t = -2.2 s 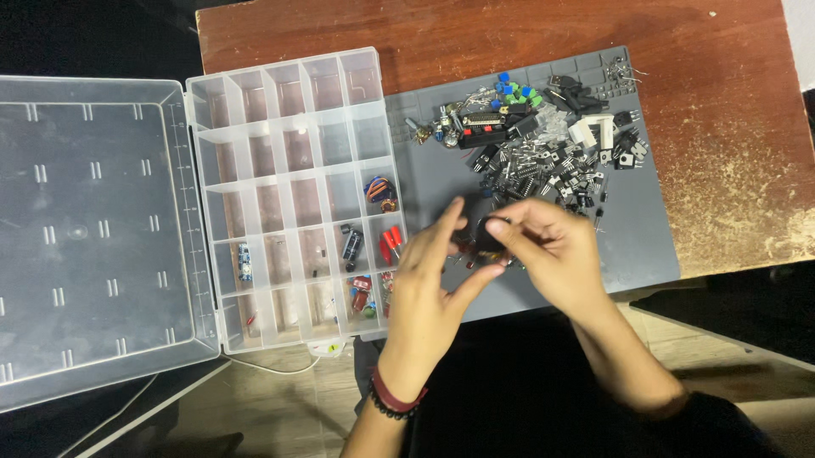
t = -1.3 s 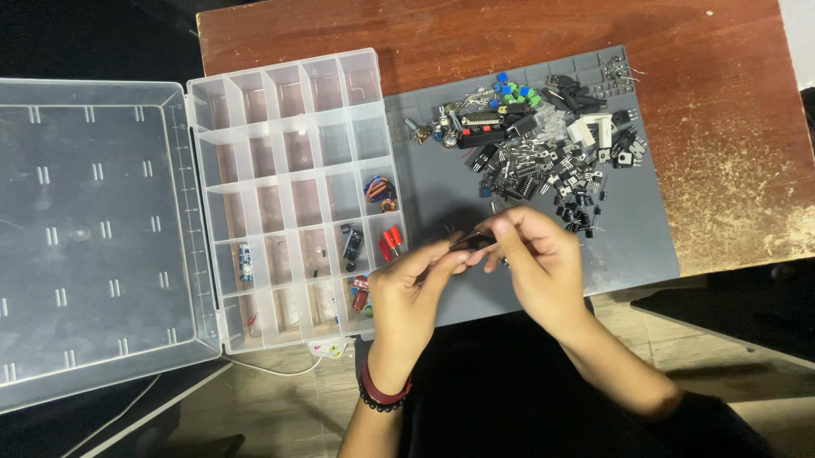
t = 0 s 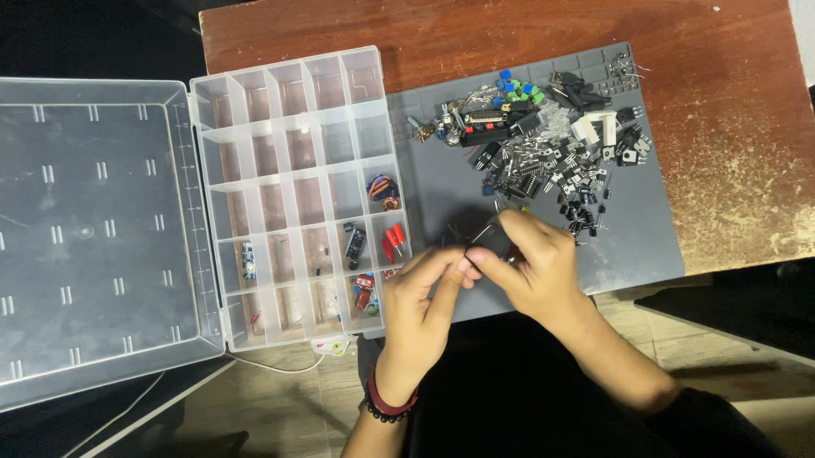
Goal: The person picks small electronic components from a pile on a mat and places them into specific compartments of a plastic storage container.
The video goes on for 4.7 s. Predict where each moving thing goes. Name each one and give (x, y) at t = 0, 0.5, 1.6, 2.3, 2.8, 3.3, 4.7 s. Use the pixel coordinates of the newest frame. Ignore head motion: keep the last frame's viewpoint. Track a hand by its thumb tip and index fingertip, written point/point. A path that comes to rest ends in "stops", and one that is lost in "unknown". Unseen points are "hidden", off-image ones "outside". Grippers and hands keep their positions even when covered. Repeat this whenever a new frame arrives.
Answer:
small black display screen with orange ribbon: (490, 242) (486, 244) (478, 240) (485, 236) (495, 251) (475, 249) (469, 246)
left hand: (464, 259)/(478, 268) (463, 259)/(474, 273) (460, 255)/(465, 263) (462, 259)/(473, 256) (474, 265)/(484, 274) (454, 257)/(465, 270) (432, 247)/(447, 230)
right hand: (468, 246)/(494, 243) (536, 197)/(501, 255) (510, 226)/(497, 246) (475, 243)/(487, 245) (509, 216)/(510, 270) (463, 271)/(461, 233) (472, 237)/(460, 258)

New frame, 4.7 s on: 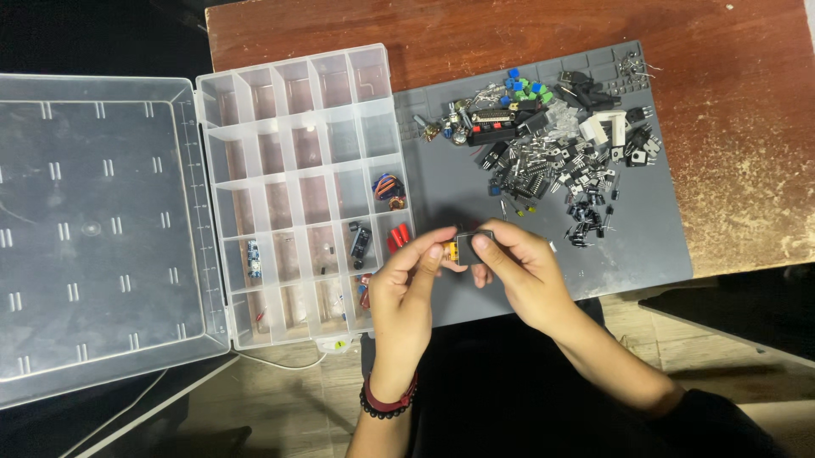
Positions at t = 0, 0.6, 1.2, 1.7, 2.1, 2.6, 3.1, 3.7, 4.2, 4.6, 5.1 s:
small black display screen with orange ribbon: (474, 247) (482, 245) (461, 237) (463, 241) (468, 243) (452, 245) (475, 245) (501, 239) (509, 259) (505, 250) (504, 260)
left hand: (436, 247)/(452, 230) (455, 255)/(460, 233) (457, 249)/(452, 238) (452, 249)/(447, 233) (455, 249)/(447, 226) (427, 238)/(428, 234) (459, 250)/(462, 230) (476, 251)/(483, 260) (489, 264)/(496, 274) (467, 258)/(479, 264) (470, 257)/(483, 275)
right hand: (478, 238)/(464, 258) (479, 235)/(476, 262) (470, 240)/(464, 211) (470, 241)/(470, 222) (472, 245)/(470, 230) (456, 272)/(469, 198) (473, 246)/(469, 255) (500, 239)/(491, 224) (518, 218)/(487, 219) (474, 260)/(499, 253) (551, 225)/(521, 269)

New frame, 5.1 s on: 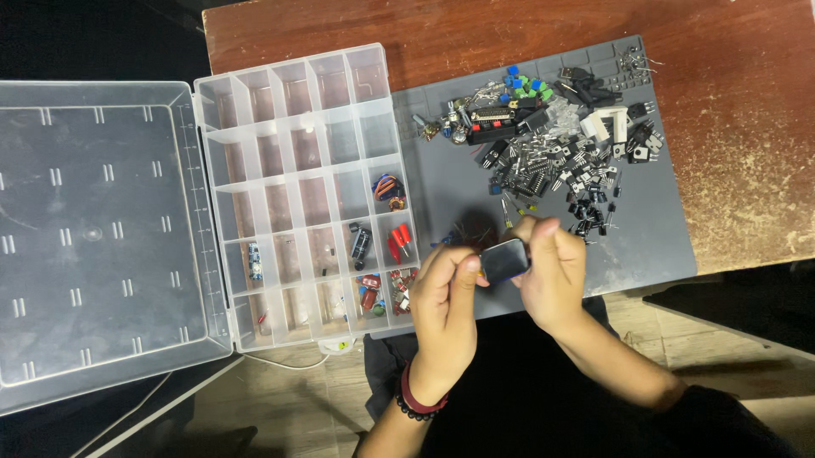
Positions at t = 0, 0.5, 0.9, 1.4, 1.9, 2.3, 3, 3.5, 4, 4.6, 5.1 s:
small black display screen with orange ribbon: (504, 261) (484, 263) (446, 266) (236, 263) (250, 261) stops
small black circuit board: hidden hidden hidden (520, 249) (520, 249) (520, 249) (520, 247) (530, 209) (510, 229) (498, 242) (507, 242)
left hand: (470, 258)/(484, 276) (453, 261)/(466, 284) (422, 274)/(437, 291) (223, 278)/(226, 280) (253, 274)/(247, 268) (258, 265)/(250, 261) (309, 272)/(311, 262) (424, 251)/(429, 239) (499, 248)/(503, 237) (499, 250)/(495, 230) (497, 250)/(501, 236)
right hand: (552, 225)/(522, 269) (500, 237)/(533, 274) (535, 199)/(542, 245) (555, 184)/(557, 229) (579, 176)/(578, 218) (539, 240)/(557, 226) (523, 261)/(517, 236) (532, 215)/(538, 209) (518, 235)/(516, 216) (508, 229)/(500, 245) (517, 226)/(501, 233)

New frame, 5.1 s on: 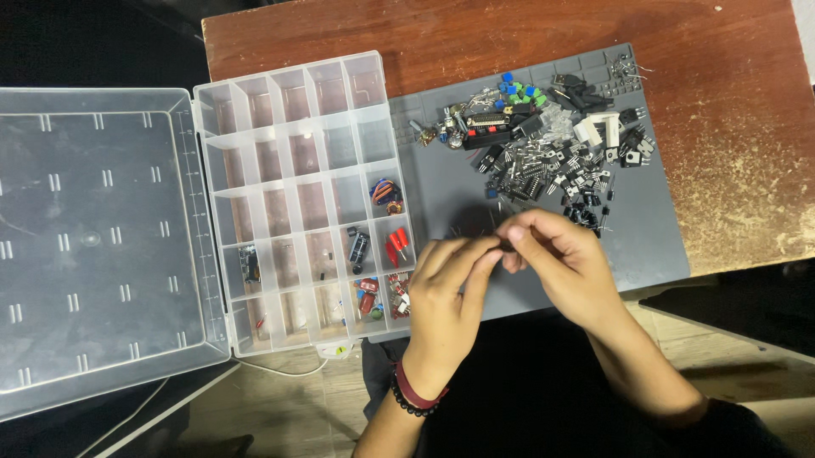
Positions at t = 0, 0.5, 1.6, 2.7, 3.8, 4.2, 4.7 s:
small black circuit board: (504, 244) (499, 247) (506, 258) (492, 252) (486, 252) (480, 256) (480, 255)
left hand: (494, 253)/(498, 238) (492, 256)/(494, 237) (496, 254)/(505, 248) (505, 271)/(487, 242) (489, 261)/(476, 251) stops
right hand: (514, 229)/(498, 236) (509, 235)/(504, 261) (501, 240)/(493, 276) (497, 253)/(508, 245) (481, 274)/(486, 245) (491, 260)/(493, 250) (494, 255)/(490, 249)

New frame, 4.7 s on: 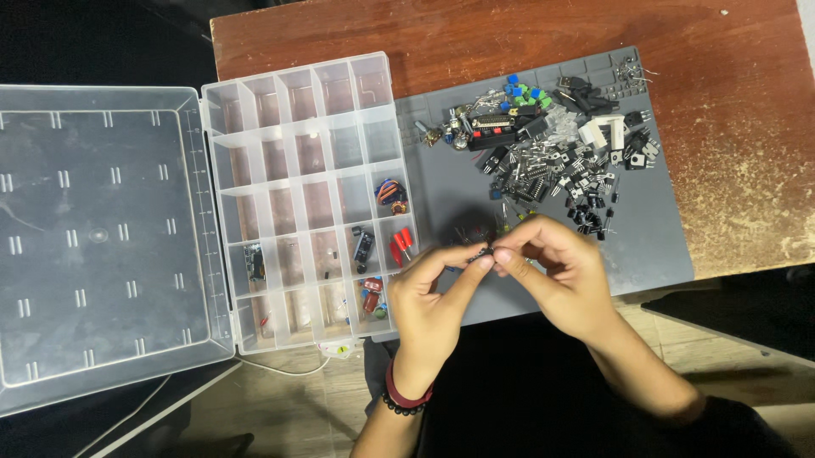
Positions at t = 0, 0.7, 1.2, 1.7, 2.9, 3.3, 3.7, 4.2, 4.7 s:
small black circuit board: (484, 254) (488, 265) (489, 282) (499, 293) (488, 286) (489, 278) (489, 274) (495, 275) (498, 270)
left hand: (490, 260)/(481, 246) (477, 255)/(479, 243) (512, 306)/(498, 263) (514, 321)/(501, 276) (505, 299)/(488, 272) (497, 296)/(482, 267) (494, 302)/(479, 268) (496, 296)/(487, 285) (498, 288)/(487, 271)
right hand: (498, 255)/(494, 249) (486, 273)/(494, 251) (493, 281)/(501, 269) (507, 282)/(505, 276) (494, 280)/(493, 288) (495, 272)/(506, 290) (496, 270)/(506, 288) (500, 255)/(504, 283) (505, 249)/(505, 279)

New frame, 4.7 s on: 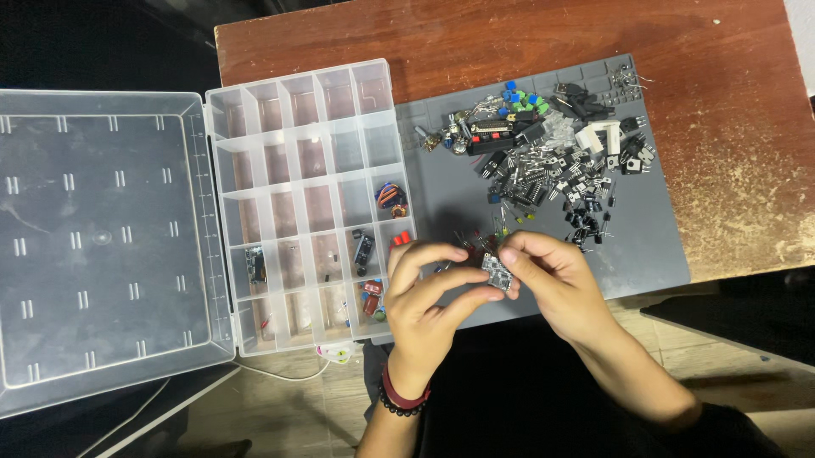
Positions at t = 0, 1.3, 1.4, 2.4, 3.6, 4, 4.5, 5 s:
small black circuit board: (497, 272) (483, 269) (480, 269) (476, 275) (479, 260) (480, 263) (488, 266) (488, 258)
left hand: (497, 289)/(486, 273) (492, 289)/(473, 267) (497, 287)/(477, 263) (495, 290)/(458, 223) (478, 274)/(474, 246) (473, 275)/(472, 257) (463, 277)/(478, 262) (473, 271)/(472, 256)
right hand: (503, 252)/(504, 281) (496, 260)/(491, 275) (493, 264)/(490, 278) (489, 272)/(473, 257) (490, 272)/(502, 282) (486, 272)/(497, 286) (500, 274)/(481, 252) (489, 276)/(486, 246)

